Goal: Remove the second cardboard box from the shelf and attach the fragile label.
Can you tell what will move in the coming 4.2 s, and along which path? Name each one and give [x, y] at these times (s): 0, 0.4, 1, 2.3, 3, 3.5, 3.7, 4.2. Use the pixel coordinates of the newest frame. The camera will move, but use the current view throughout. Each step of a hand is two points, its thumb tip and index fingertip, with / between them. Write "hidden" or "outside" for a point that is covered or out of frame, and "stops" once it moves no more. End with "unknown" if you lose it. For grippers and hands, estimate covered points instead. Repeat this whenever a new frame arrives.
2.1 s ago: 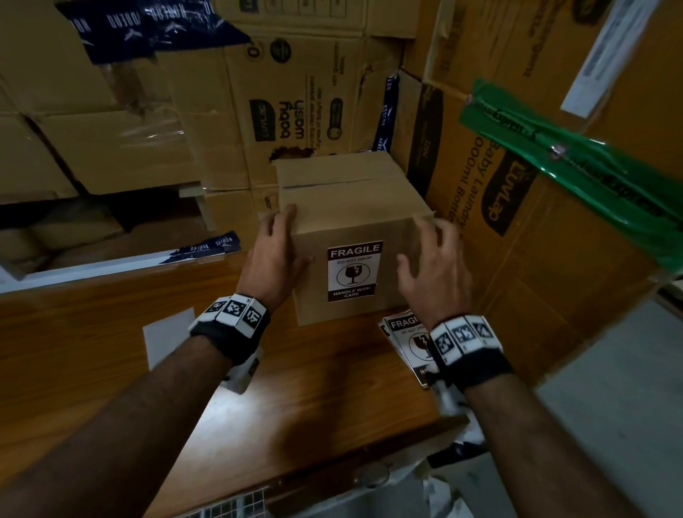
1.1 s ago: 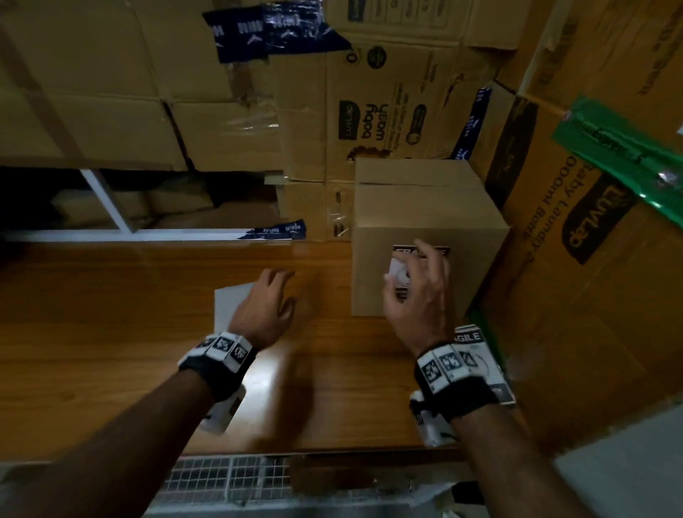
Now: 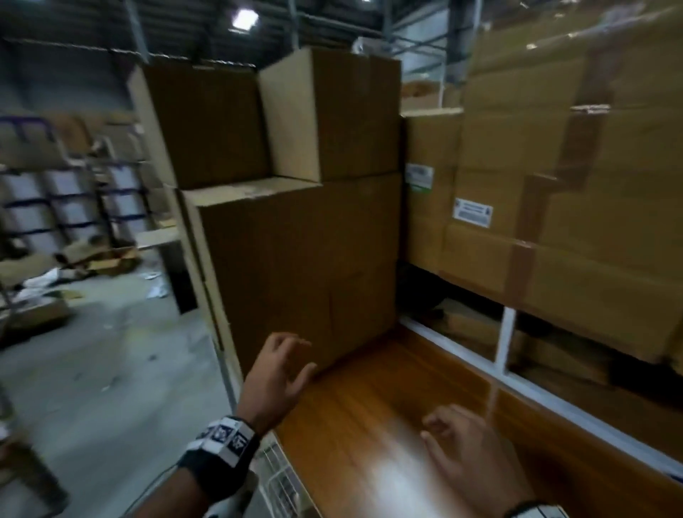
taped cardboard box: [261, 244] [261, 244] [235, 231] [423, 398] [521, 492] [540, 495] outside outside
left hand: [317, 367]/[313, 345] [179, 220]/[170, 215] [175, 196]/[182, 193] [329, 375]/[346, 313] outside/[445, 430] outside/[476, 418] outside/[540, 444] outside/[649, 485]
right hand: [418, 430]/[419, 424] [277, 282]/[295, 234] [190, 241]/[222, 200] [405, 459]/[500, 400] outside outside outside outside

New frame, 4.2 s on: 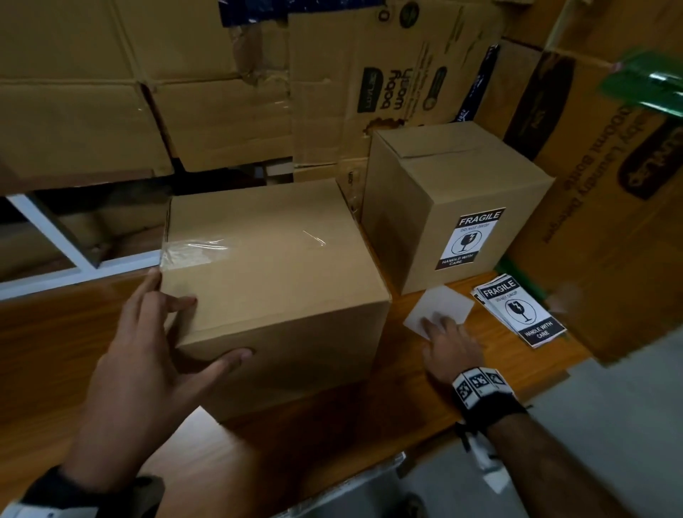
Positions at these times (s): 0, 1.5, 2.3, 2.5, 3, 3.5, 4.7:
taped cardboard box: [272, 294] [348, 253] stops
fragile label: hidden [520, 305] [524, 311] [526, 311] [519, 327] [488, 356] [399, 416]
left hand: [244, 367]/[181, 283] [440, 300]/[403, 261] [520, 317]/[511, 320] [518, 299]/[498, 312] [500, 317]/[488, 315] [452, 325]/[441, 338] [343, 372]/[355, 385]
right hand: [421, 342]/[422, 315] [518, 336]/[528, 321] [525, 338]/[542, 339] [529, 334]/[545, 335] [543, 315]/[544, 306] [481, 331]/[482, 303] [378, 369]/[366, 353]

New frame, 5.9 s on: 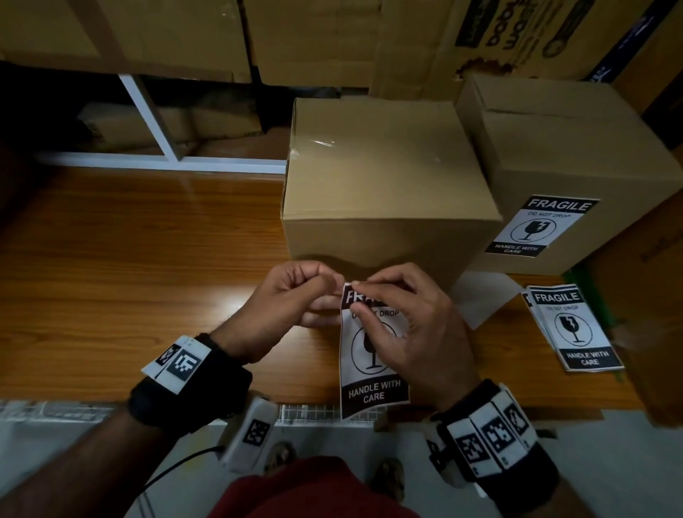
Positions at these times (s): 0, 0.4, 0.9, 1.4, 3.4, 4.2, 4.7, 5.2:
fragile label: [372, 352] [378, 350] [377, 351] [352, 340] outside [626, 363] [414, 333] [383, 306]
curled white backing paper: hidden hidden hidden [358, 303] [501, 327] [538, 308] [539, 327] [539, 347]
left hand: [337, 278]/[347, 293] [344, 278]/[352, 291] [350, 287]/[352, 298] [350, 282]/[345, 298] [473, 304]/[465, 315] [535, 317]/[525, 314] [418, 305]/[406, 311] [367, 284]/[366, 292]
right hand: [360, 307]/[360, 288] [364, 307]/[365, 286] [367, 309]/[366, 289] [377, 321]/[379, 317] outside [666, 356]/[669, 337] [457, 304]/[460, 244] [403, 329]/[406, 324]

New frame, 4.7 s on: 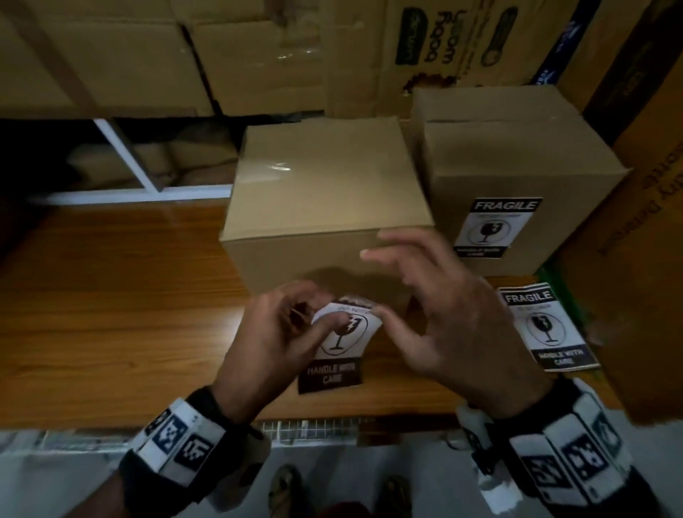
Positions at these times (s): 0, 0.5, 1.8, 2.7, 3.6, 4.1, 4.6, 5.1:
fragile label: [339, 342] [328, 318] [330, 288] [332, 276] [331, 270] [330, 270] [328, 270] [317, 271]
curled white backing paper: [513, 326] [539, 353] stops
left hand: [347, 314]/[337, 321] [305, 297]/[304, 306] [304, 273]/[293, 271] [313, 267]/[296, 262] [310, 245]/[288, 215] [312, 259]/[286, 213] [313, 267]/[285, 214] [303, 270]/[217, 220]
right hand: [381, 310]/[372, 252] [353, 339]/[357, 334] [350, 306]/[360, 306] [349, 292]/[360, 292] [349, 281]/[367, 285] [349, 291]/[365, 295] [370, 298]/[396, 291] [359, 274]/[415, 254]

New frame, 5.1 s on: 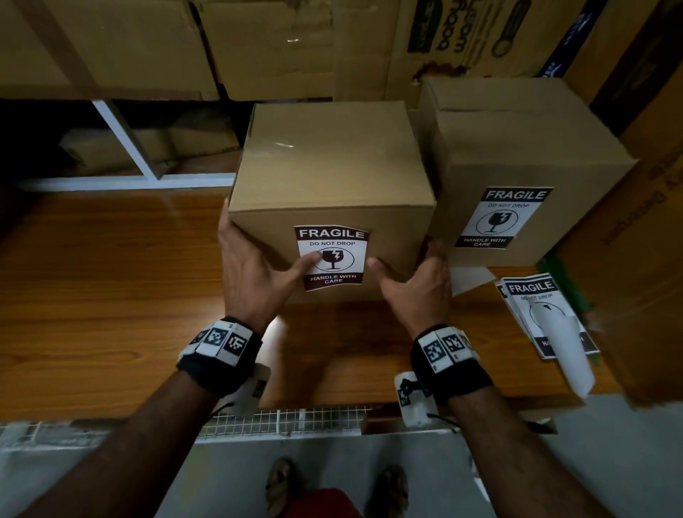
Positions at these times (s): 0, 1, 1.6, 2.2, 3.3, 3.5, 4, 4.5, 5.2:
taped cardboard box: [333, 201] [329, 237] [341, 268] [331, 269] [347, 266] [345, 259] [351, 264] [347, 255] [348, 264]
fragile label: [332, 257] [321, 204] [324, 233] [324, 240] [325, 238] [314, 228] [328, 239] [328, 230] [316, 237]
left hand: [318, 255]/[231, 204] [285, 225]/[238, 81] [282, 230]/[238, 126] [270, 196]/[234, 134] [252, 201]/[254, 119] [254, 193]/[253, 117] [257, 200]/[255, 122] [256, 197]/[250, 119] [250, 195]/[251, 127]
right hand: [371, 261]/[426, 242] [392, 244]/[439, 187] [363, 156]/[388, 116] [324, 270]/[343, 167] [328, 349]/[354, 262] [298, 310]/[337, 222] [280, 410]/[285, 320] [356, 357]/[366, 274] [286, 329]/[264, 246]

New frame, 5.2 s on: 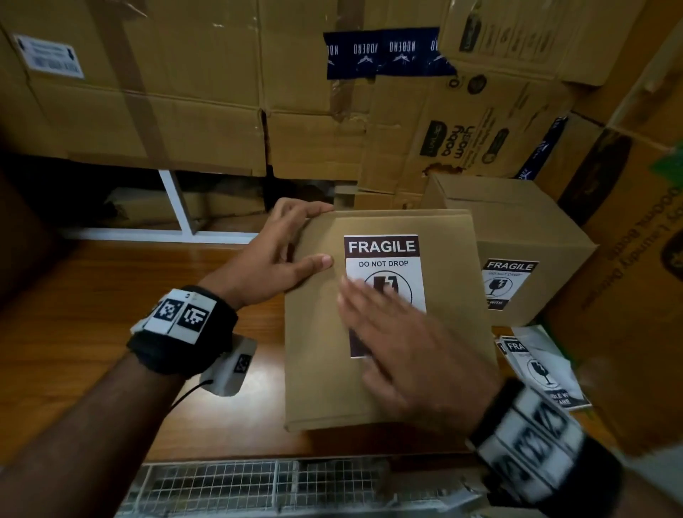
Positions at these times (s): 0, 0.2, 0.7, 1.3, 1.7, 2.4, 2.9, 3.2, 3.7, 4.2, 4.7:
taped cardboard box: [386, 315] [384, 315] [389, 320] [396, 329] [387, 330] [426, 155] [583, 139] [591, 150] [599, 157] [599, 157] [570, 158]
fragile label: [384, 290] [384, 292] [388, 298] [396, 307] [386, 309] [429, 165] [586, 141] [591, 164] [597, 168] [594, 169] [566, 170]
left hand: [330, 257]/[330, 208] [335, 259]/[333, 210] [348, 268]/[333, 211] [367, 341]/[332, 215] [363, 382]/[295, 271] [366, 237]/[293, 117] [512, 192]/[491, 77] [519, 202]/[502, 111] [520, 203]/[514, 116] [519, 194]/[518, 139] [501, 219]/[483, 210]
right hand: [361, 361]/[340, 296] [376, 329]/[354, 278] [410, 405]/[409, 330] [451, 354]/[476, 306] [431, 362]/[493, 258] [463, 231]/[637, 120] [592, 196]/outside [602, 204]/outside [608, 206]/outside [602, 209]/outside [589, 231]/[616, 226]

